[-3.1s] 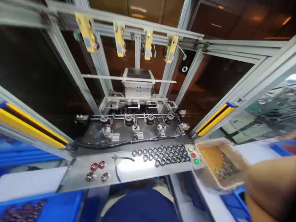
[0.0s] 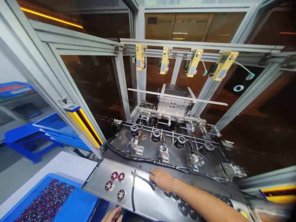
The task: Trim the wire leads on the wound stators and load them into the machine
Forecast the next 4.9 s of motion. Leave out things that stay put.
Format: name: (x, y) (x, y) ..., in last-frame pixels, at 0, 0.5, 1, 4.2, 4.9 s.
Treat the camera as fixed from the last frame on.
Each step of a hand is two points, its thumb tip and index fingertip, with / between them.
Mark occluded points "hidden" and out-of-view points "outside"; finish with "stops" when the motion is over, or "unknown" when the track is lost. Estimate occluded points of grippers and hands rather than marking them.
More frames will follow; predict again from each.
black stator core: hidden (136, 192) (135, 197) (135, 128) (135, 128)
black stator core: (172, 194) (172, 194) (172, 194) (172, 194) (165, 197)
right hand: (151, 184)/(152, 180) (134, 203)/(128, 192) (141, 203)/(134, 194) (188, 157)/(186, 146) outside/(184, 211)

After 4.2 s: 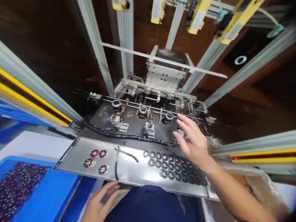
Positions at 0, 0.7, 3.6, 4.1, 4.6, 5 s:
black stator core: (152, 163) (157, 171) (141, 109) (145, 110) stops
black stator core: (164, 174) (164, 174) (164, 174) (164, 174) (160, 176) (142, 171)
left hand: (127, 190)/(129, 183) (150, 171)/(151, 168) unknown
right hand: (175, 133)/(175, 121) (167, 186)/(164, 178) (141, 109)/(141, 107) (184, 138)/(184, 125) (193, 193)/(190, 184) (165, 187)/(164, 187)

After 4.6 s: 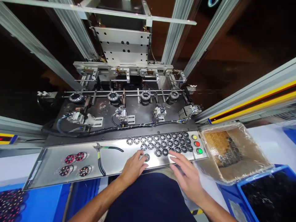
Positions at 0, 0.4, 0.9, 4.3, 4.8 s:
black stator core: (147, 158) (122, 162) (96, 188) (145, 96) (138, 95)
black stator core: (144, 147) (144, 147) (144, 147) (144, 147) (138, 151)
left hand: (146, 163)/(147, 160) (122, 166)/(121, 158) (92, 193)/(93, 183) unknown
right hand: (174, 165)/(169, 159) (153, 166)/(154, 165) (150, 167)/(153, 164) (142, 97)/(142, 96) (148, 109)/(147, 107)

